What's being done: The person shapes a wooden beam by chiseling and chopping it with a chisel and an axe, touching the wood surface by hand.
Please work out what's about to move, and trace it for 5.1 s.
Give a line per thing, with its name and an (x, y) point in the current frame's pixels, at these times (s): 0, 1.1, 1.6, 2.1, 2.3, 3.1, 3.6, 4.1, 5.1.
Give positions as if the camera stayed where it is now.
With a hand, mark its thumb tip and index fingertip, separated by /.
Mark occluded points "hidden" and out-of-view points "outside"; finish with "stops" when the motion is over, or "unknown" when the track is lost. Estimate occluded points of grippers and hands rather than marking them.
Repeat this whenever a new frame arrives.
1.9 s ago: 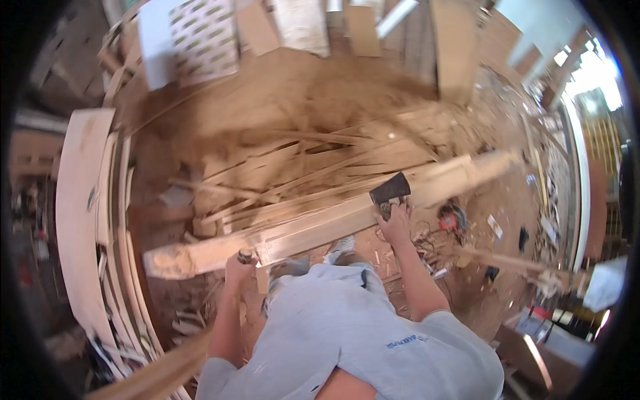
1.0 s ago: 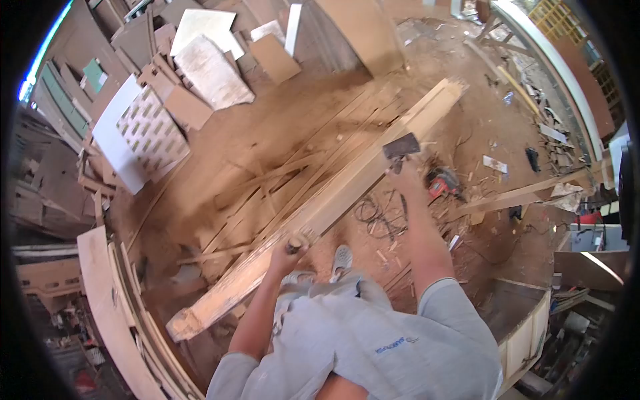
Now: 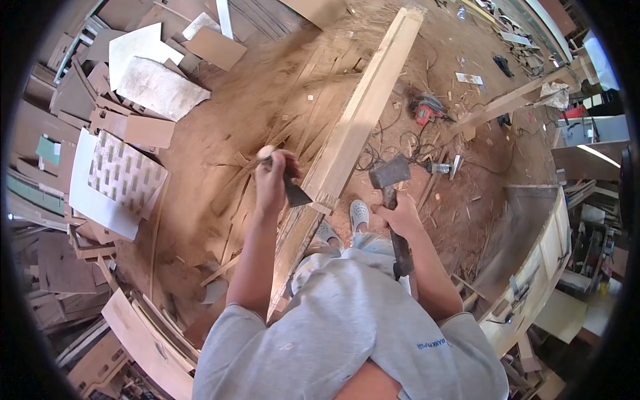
axe with a steel head and dark handle: (392, 196) (405, 217) (404, 218) (404, 218) (404, 217) (415, 172) (358, 146) (483, 79) (399, 102)
wide chisel with a wooden handle: (286, 180) (334, 163) (332, 161) (332, 161) (334, 161) (334, 162) (331, 166) (334, 158) (330, 167)
left hand: (278, 150)/(289, 160) (358, 147)/(346, 155) (354, 145)/(342, 153) (352, 145)/(343, 154) (353, 145)/(344, 155) (354, 149)/(347, 157) (348, 152)/(344, 156) (351, 151)/(342, 159) (344, 162)/(337, 167)
right hand: (375, 208)/(385, 204) (387, 221)/(396, 225) (386, 223)/(394, 225) (387, 222)/(394, 223) (386, 222)/(394, 222) (393, 180)/(403, 174) (356, 164)/(369, 153) (456, 47)/(460, 65) (384, 119)/(401, 117)

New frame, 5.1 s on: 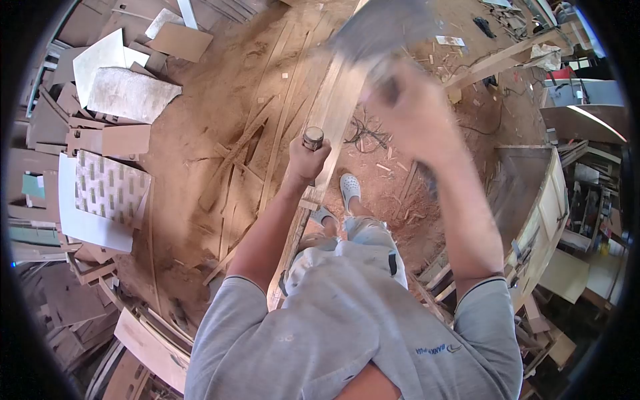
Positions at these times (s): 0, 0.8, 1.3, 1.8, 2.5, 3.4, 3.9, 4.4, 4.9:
axe with a steel head and dark handle: (385, 68) (349, 127) (411, 114) (430, 128) (358, 146) (500, 103) (398, 119) (372, 130) (353, 110)
wide chisel with a wooden handle: (312, 149) (311, 158) (286, 165) (307, 163) (323, 161) (322, 166) (319, 167) (284, 177) (274, 201)
left hand: (327, 142)/(320, 148) (325, 150)/(319, 155) (291, 142)/(286, 153) (319, 142)/(314, 152) (338, 155)/(333, 159) (337, 162)/(330, 169) (331, 167)/(326, 172) (292, 157)/(290, 163) (297, 187)/(289, 180)
right hand: (369, 90)/(389, 86) (344, 140)/(353, 127) (386, 132)/(399, 114) (405, 145)/(415, 126) (367, 167)/(371, 152) (458, 87)/(467, 104) (375, 132)/(384, 120) (349, 141)/(368, 137) (332, 116)/(347, 113)

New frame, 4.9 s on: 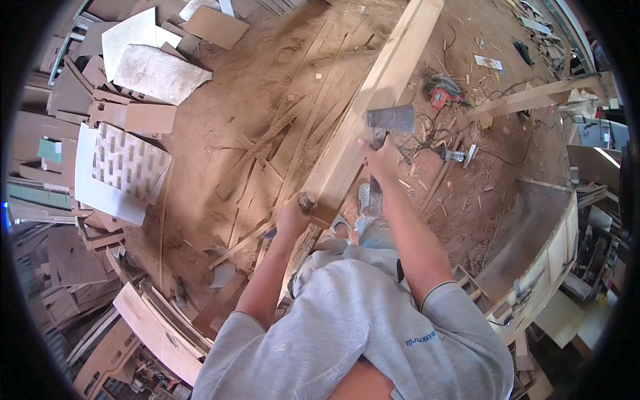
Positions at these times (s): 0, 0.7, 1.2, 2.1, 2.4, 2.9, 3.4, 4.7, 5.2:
axe with a steel head and dark handle: (383, 136) (430, 154) (461, 159) (399, 146) (421, 164) (417, 170) (384, 139) (378, 136) (360, 158)
wide chisel with a wooden handle: (291, 215) (340, 169) (354, 168) (341, 170) (308, 164) (336, 169) (340, 165) (335, 180) (331, 185)
left hand: (315, 205)/(308, 197) (362, 148)/(350, 164) (375, 158)/(367, 165) (356, 154)/(353, 158) (335, 153)/(320, 157) (358, 159)/(347, 165) (355, 155)/(349, 158) (349, 169)/(342, 170) (346, 172)/(339, 172)
right hand: (361, 140)/(376, 138) (405, 156)/(415, 160) (428, 164)/(447, 154) (395, 171)/(405, 155) (404, 183)/(415, 173) (401, 189)/(414, 180) (385, 169)/(393, 155) (384, 158)/(387, 145) (374, 180)/(375, 169)

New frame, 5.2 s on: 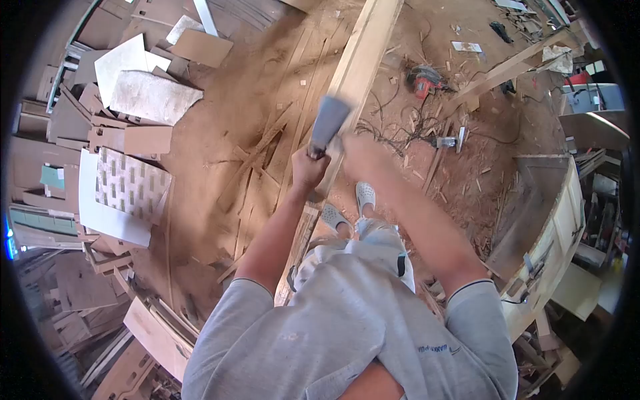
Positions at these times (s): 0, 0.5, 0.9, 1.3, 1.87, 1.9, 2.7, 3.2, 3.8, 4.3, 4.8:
axe with a steel head and dark handle: (335, 136) (344, 140) (371, 145) (365, 139) (344, 147) (344, 146) (354, 134) (362, 142) (351, 155) (347, 139) (319, 150)
wide chisel with a wooden handle: (314, 168) (312, 176) (286, 170) (319, 171) (319, 174) (319, 175) (317, 180) (305, 183) (316, 187) (302, 178) (300, 181)
left hand: (326, 154)/(320, 156) (325, 161)/(322, 159) (305, 159)/(296, 162) (337, 153)/(328, 158) (332, 161)/(326, 160) (332, 161)/(326, 159) (328, 167)/(323, 167) (322, 164)/(314, 167) (332, 171)/(327, 174) (315, 164)/(309, 165) (310, 167)/(306, 168)
right hand: (351, 154)/(351, 144) (357, 163)/(357, 151) (368, 167)/(376, 154) (359, 161)/(370, 149) (357, 162)/(363, 151) (357, 165)/(361, 155) (357, 156)/(359, 147) (358, 165)/(367, 152) (361, 176)/(364, 166) (347, 163)/(355, 150) (333, 170)/(334, 157)

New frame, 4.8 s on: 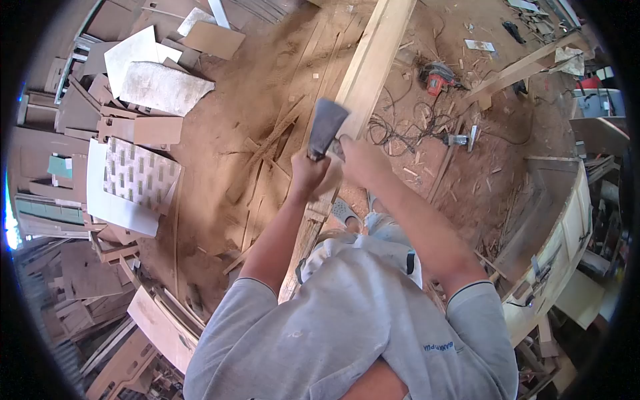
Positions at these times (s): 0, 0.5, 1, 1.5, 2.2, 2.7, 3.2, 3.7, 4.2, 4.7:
axe with a steel head and dark handle: (334, 140) (337, 130) (334, 151) (356, 152) (349, 160) (341, 136) (336, 128) (283, 156) (229, 252) (269, 284)
wide chisel with a wooden handle: (313, 171) (308, 175) (309, 178) (273, 215) (263, 211) (319, 248) (344, 244) (287, 252) (292, 253) (296, 261)
left hand: (324, 157)/(320, 158) (318, 164)/(315, 162) (320, 166)/(317, 164) (309, 211)/(296, 200) (274, 208)/(263, 200) (331, 230)/(309, 213) (339, 214)/(327, 219) (272, 260)/(277, 260) (275, 256)/(282, 258) (275, 261)/(277, 261)
right hand: (347, 161)/(349, 148) (344, 156)/(347, 142) (351, 170)/(350, 161) (357, 175)/(363, 165) (350, 180)/(356, 166) (350, 153)/(352, 140) (356, 134)/(349, 125) (303, 163)/(299, 152) (245, 253)/(234, 244) (269, 280)/(260, 277)

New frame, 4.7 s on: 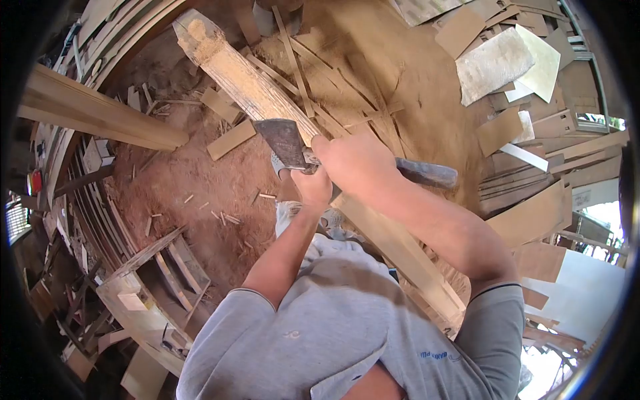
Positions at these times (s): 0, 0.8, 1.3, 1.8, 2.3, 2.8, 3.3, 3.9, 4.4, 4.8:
axe with a steel head and dark handle: (315, 157) (318, 147) (337, 150) (406, 220) (403, 222) (411, 227) (425, 268) (417, 281) (405, 270) (403, 262)
wide chisel with a wooden handle: (314, 180) (324, 183) (324, 192) (324, 223) (328, 229) (394, 254) (382, 229) (376, 231) (375, 226) (375, 220)
left hand: (324, 150)/(323, 152) (325, 146)/(326, 153) (314, 158)/(312, 164) (341, 234)/(358, 196) (342, 240)/(349, 205) (400, 273)/(403, 250) (398, 254)/(402, 245) (391, 256)/(396, 245) (392, 250)/(394, 240) (393, 243)/(394, 234)
right hand: (324, 163)/(331, 147) (319, 149)/(320, 138) (352, 171)/(355, 159) (394, 234)/(403, 230) (391, 235)/(398, 230) (396, 234)/(402, 233) (413, 261)/(414, 270) (406, 277)/(410, 281) (398, 268)/(401, 275) (390, 268)/(396, 271)

